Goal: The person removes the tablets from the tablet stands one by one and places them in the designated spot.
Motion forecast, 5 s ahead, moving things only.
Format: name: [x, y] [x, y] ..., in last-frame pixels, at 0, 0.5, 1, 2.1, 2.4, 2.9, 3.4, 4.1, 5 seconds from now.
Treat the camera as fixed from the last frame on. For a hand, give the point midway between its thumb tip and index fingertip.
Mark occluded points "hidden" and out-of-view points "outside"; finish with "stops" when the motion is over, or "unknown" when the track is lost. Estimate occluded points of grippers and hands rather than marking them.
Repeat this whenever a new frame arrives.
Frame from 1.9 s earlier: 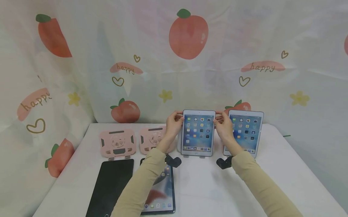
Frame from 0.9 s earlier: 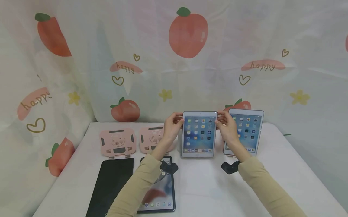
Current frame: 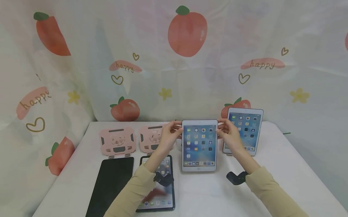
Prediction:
white tablet: [200, 146] [200, 154] [200, 163] [201, 177] [201, 180] [201, 183] stops
left hand: [189, 126] [188, 133] [188, 140] [187, 152] [187, 155] [188, 158] [188, 161] [188, 160] [187, 157]
right hand: [222, 125] [222, 132] [222, 138] [220, 152] [220, 155] [219, 159] [218, 162] [218, 161] [218, 159]

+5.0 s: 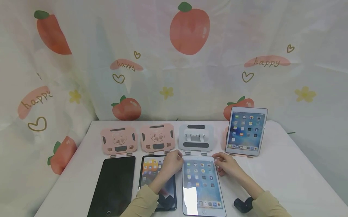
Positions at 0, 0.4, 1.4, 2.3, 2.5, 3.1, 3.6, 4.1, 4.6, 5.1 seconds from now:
left hand: [189, 157] [190, 156] [203, 153] [214, 147] [216, 145] [225, 136] [230, 124] [232, 119] [235, 114] [236, 115]
right hand: [220, 159] [221, 158] [235, 153] [250, 145] [255, 141] [264, 128] [271, 122] [274, 118] [272, 116] [270, 117]

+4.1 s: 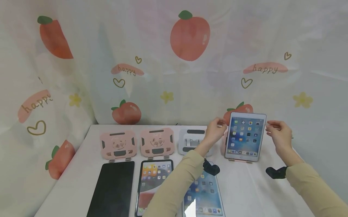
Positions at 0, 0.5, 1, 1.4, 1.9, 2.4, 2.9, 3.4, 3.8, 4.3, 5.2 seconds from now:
white tablet: [245, 136] [245, 136] [245, 136] [245, 137] [246, 137] [247, 137] [250, 140] [250, 148] [251, 157] [252, 168] [252, 182]
left hand: [232, 123] [235, 119] [235, 120] [236, 120] [237, 120] [237, 121] [240, 123] [239, 130] [239, 137] [238, 146] [235, 159]
right hand: [273, 123] [271, 121] [269, 122] [269, 122] [271, 123] [272, 124] [275, 124] [274, 131] [273, 138] [271, 146] [268, 158]

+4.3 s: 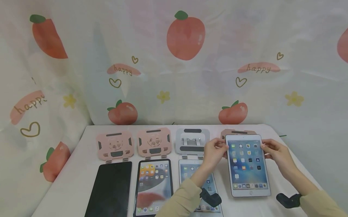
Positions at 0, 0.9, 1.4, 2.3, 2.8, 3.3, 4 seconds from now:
white tablet: [247, 165] [248, 179] [249, 184] [249, 189] stops
left hand: [234, 144] [232, 157] [231, 162] [230, 169] [232, 171] stops
right hand: [265, 143] [263, 155] [263, 160] [262, 167] [263, 167] [264, 167] [262, 164]

